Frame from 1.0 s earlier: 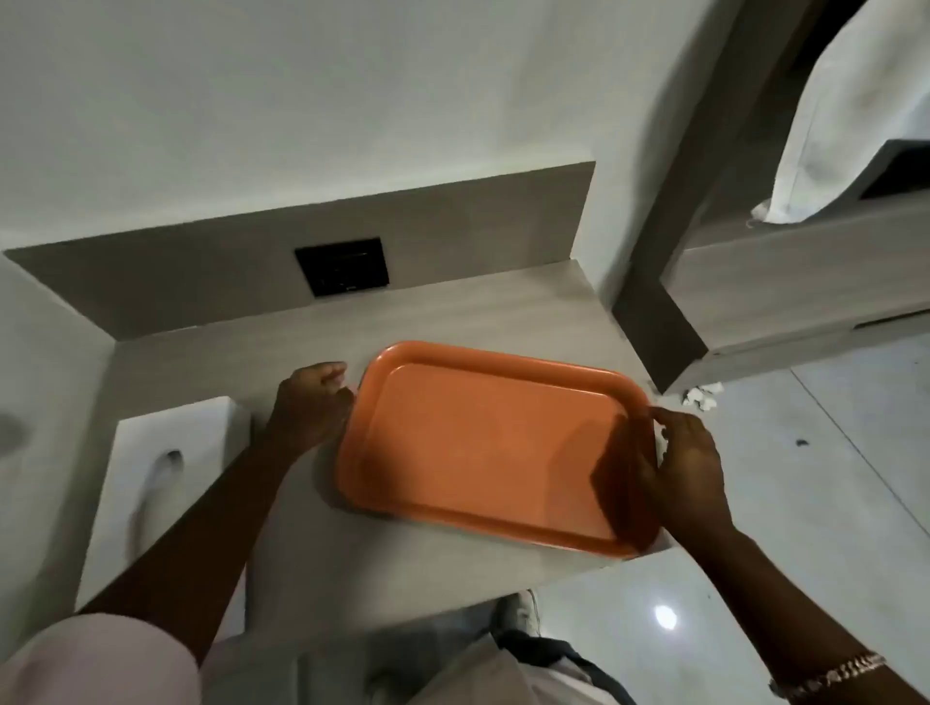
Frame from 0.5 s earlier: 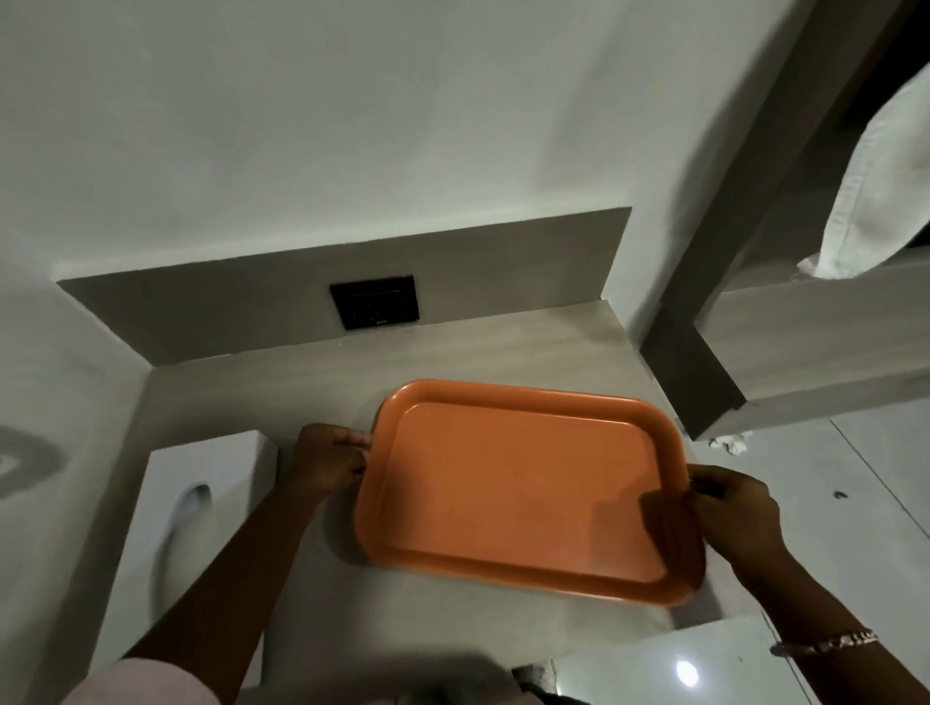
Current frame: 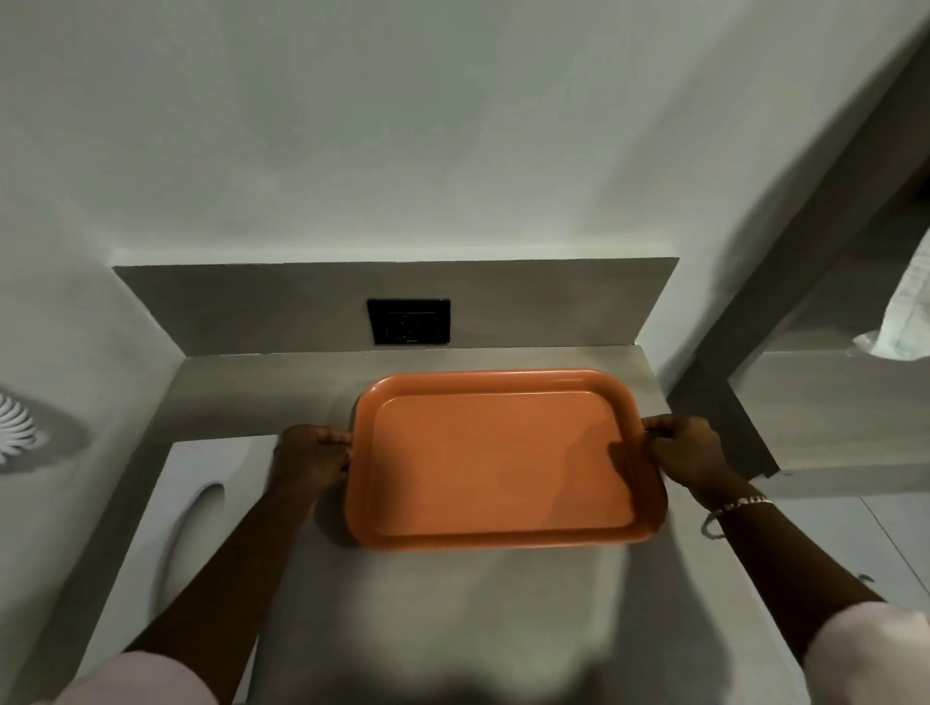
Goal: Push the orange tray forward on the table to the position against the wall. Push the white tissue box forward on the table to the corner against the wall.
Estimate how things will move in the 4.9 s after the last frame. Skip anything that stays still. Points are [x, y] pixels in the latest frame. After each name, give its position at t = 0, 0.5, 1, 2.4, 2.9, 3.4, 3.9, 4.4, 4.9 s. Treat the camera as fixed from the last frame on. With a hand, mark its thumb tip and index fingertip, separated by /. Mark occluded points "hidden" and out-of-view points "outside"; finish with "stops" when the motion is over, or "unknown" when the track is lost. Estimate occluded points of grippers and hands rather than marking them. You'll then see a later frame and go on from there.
orange plastic tray: [503, 458] [492, 460] [495, 455] [490, 410] [493, 400] stops
white tissue box: [189, 555] [189, 555] [189, 555] [189, 555] [189, 555] [189, 555] [174, 557] [133, 532] [109, 536]
left hand: [349, 456]/[351, 443] [345, 452]/[346, 436] [477, 561]/[452, 492] [453, 501]/[430, 441] [322, 518]/[271, 467] [257, 562]/[152, 522] [248, 553]/[127, 523] [201, 533]/[83, 499] [185, 603]/[109, 556]
right hand: [654, 448]/[629, 435] [630, 446]/[631, 429] [512, 550]/[524, 489] [487, 493]/[494, 439] [366, 562]/[355, 487] [289, 610]/[279, 535] [295, 617]/[283, 537] [297, 620]/[289, 540] [254, 607]/[229, 529]

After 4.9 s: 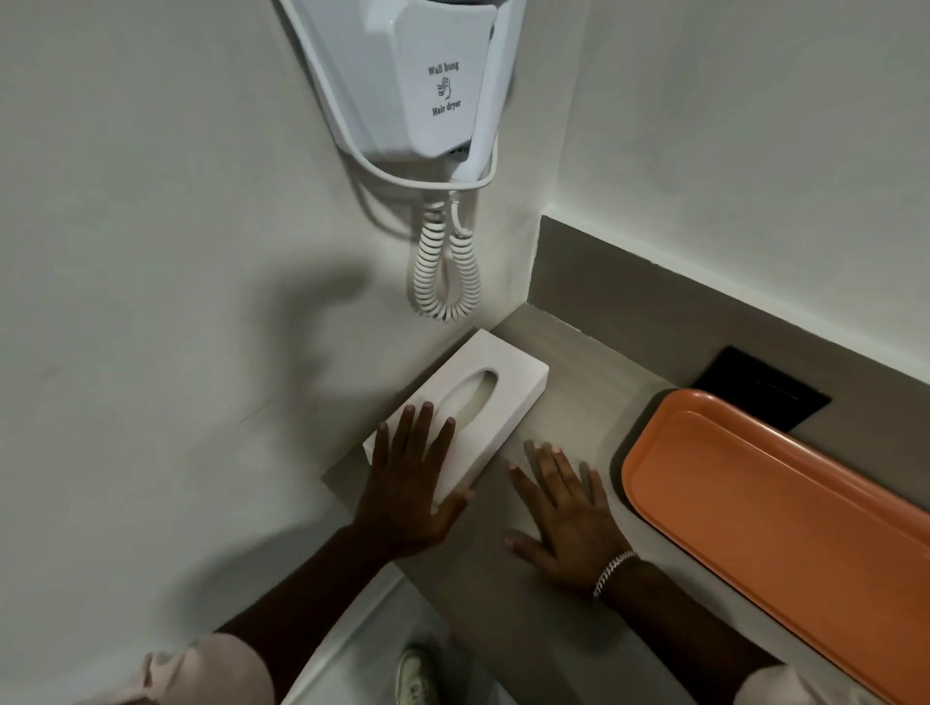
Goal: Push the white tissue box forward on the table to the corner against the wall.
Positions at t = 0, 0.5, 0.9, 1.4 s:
white tissue box: [459, 408] [459, 405] [472, 377] [503, 346]
left hand: [473, 491]/[447, 419] [458, 533]/[453, 454] [471, 497]/[465, 422] [497, 458]/[491, 390]
right hand: [505, 533]/[513, 459] [470, 487]/[470, 419] [485, 455]/[484, 389] [511, 419]/[512, 357]

